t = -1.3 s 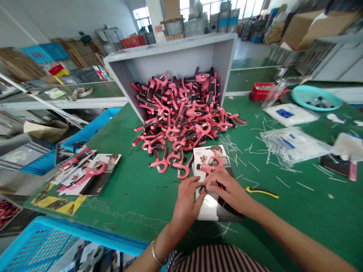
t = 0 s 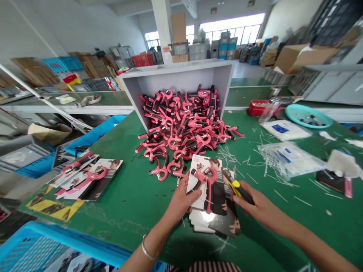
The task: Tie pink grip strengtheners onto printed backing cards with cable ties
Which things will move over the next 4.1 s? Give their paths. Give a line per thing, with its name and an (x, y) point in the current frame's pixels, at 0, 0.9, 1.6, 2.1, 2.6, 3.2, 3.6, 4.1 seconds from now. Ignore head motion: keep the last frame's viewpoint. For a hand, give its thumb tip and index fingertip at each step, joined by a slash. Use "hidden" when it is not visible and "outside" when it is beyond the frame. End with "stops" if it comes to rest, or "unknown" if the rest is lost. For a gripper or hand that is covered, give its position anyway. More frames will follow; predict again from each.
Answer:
yellow and black cutting pliers: (235, 187) (222, 189) (209, 191) (222, 212) (243, 205) stops
printed backing card: (205, 185) (205, 188) (183, 159) (165, 167) (64, 178) stops
pink grip strengthener: (207, 181) (206, 183) (186, 159) (167, 166) (70, 171) stops
printed backing card: (223, 212) (223, 212) (223, 212) (223, 212) (223, 212) (203, 186) (191, 198) (181, 205)
white cable tie: hidden hidden hidden hidden hidden (264, 153) (254, 144) (192, 188)
left hand: (202, 190)/(195, 178) (197, 188)/(197, 187) (187, 175)/(183, 169) (166, 178)/(160, 174) (165, 188)/(163, 185) (192, 190)/(192, 185) (182, 200)/(183, 193) (168, 204)/(175, 200)
right hand: (234, 198)/(228, 190) (230, 196)/(224, 192) (208, 199)/(207, 180) (223, 220)/(218, 207) (259, 168)/(257, 166) (262, 154)/(262, 155) (251, 145)/(254, 146) (194, 186)/(193, 185)

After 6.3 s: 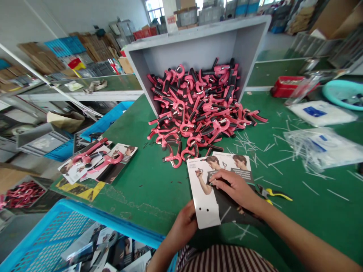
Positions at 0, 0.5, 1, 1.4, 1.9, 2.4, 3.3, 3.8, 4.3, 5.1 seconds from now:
printed backing card: (211, 190) (220, 195) (215, 194) (215, 192) (222, 185) (211, 179) (216, 184) (211, 179) (225, 178) (223, 172)
white cable tie: (212, 182) (218, 182) (218, 184) (217, 184) (221, 185) (212, 179) (215, 183) (211, 178) (222, 186) (218, 176)
left hand: (206, 214)/(213, 207) (207, 202)/(217, 194) (209, 198)/(211, 194) (212, 192)/(211, 195) (217, 189)/(223, 188) (205, 180)/(212, 175) (217, 187)/(219, 185) (207, 183)/(212, 180) (219, 182)/(223, 181) (215, 176)/(220, 176)
right hand: (214, 181)/(211, 184) (224, 178)/(222, 180) (223, 184)/(218, 184) (226, 184)/(217, 186) (230, 181)/(225, 181) (225, 187)/(215, 180) (228, 189)/(218, 182) (223, 189)/(214, 182) (230, 184)/(222, 180) (228, 179)/(221, 171)

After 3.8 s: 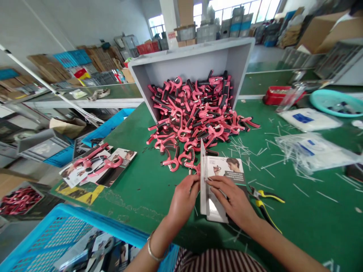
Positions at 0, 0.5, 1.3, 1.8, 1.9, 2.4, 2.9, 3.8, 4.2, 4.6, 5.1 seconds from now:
printed backing card: (203, 180) (216, 178) (215, 173) (231, 185) (232, 185) (227, 182) (226, 182) (217, 184) (217, 186) (214, 182) (206, 183)
white cable tie: (204, 179) (214, 186) (210, 177) (223, 188) (226, 191) (222, 189) (216, 187) (207, 186) (212, 186) (213, 185) (207, 179)
left hand: (200, 183)/(205, 181) (211, 182)/(215, 182) (208, 177)/(212, 177) (221, 189)/(224, 189) (225, 195)/(228, 193) (214, 193)/(225, 188) (213, 192)/(220, 188) (205, 189)/(209, 190) (209, 188)/(212, 189) (209, 187)/(213, 185) (200, 179)/(205, 179)
right hand: (214, 189)/(206, 183) (221, 184)/(214, 180) (220, 180)/(214, 173) (248, 227)/(234, 192) (241, 215)/(234, 192) (233, 199)/(229, 183) (232, 200)/(226, 184) (227, 205)/(220, 185) (227, 223)/(218, 189) (217, 186)/(212, 182) (209, 183)/(205, 178)

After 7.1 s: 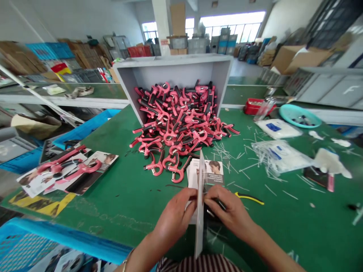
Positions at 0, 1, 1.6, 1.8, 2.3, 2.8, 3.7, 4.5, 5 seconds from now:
printed backing card: (201, 202) (197, 184) (203, 184) (197, 187) (200, 187) (200, 192) (196, 195) (194, 199) (199, 198)
white cable tie: hidden (249, 160) (224, 151) (210, 162) (194, 168) (195, 166) (183, 177) (180, 181) (184, 182)
left hand: (198, 200)/(202, 197) (190, 189)/(189, 182) (186, 173)/(188, 174) (183, 171)/(186, 178) (188, 169)/(190, 174) (187, 181)/(184, 181) (184, 185)/(189, 184) (185, 190)/(183, 181) (185, 184)/(186, 185)
right hand: (207, 201)/(206, 205) (253, 160)/(253, 163) (213, 158)/(213, 160) (202, 167)/(200, 165) (190, 172)/(189, 173) (189, 171)/(190, 174) (186, 175)/(183, 176) (182, 187)/(182, 183) (189, 173)/(189, 176)

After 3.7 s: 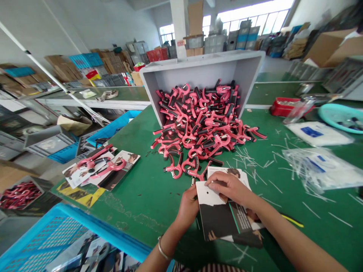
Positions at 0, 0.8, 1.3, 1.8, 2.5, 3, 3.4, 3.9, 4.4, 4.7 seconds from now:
printed backing card: (224, 209) (223, 215) (229, 215) (230, 209) (232, 201) stops
pink grip strengthener: hidden hidden hidden (218, 148) (227, 195) (230, 196) (231, 197) (231, 198) (232, 196) (229, 193)
left hand: (208, 194)/(213, 194) (211, 202)/(207, 190) (210, 194)/(209, 194) unknown
right hand: (211, 185)/(207, 185) (208, 198)/(207, 193) (216, 184)/(215, 186) (216, 146)/(217, 148) (237, 204)/(245, 210) (232, 196)/(232, 200) (232, 199)/(230, 203) (232, 199)/(231, 202) (233, 192)/(229, 189) (232, 191)/(230, 188)

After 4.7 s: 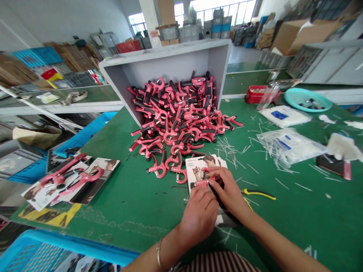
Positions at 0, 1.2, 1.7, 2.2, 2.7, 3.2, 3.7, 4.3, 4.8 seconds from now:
printed backing card: (206, 186) hidden hidden (203, 201) (205, 193) (204, 195) (204, 197) (206, 193) (209, 194)

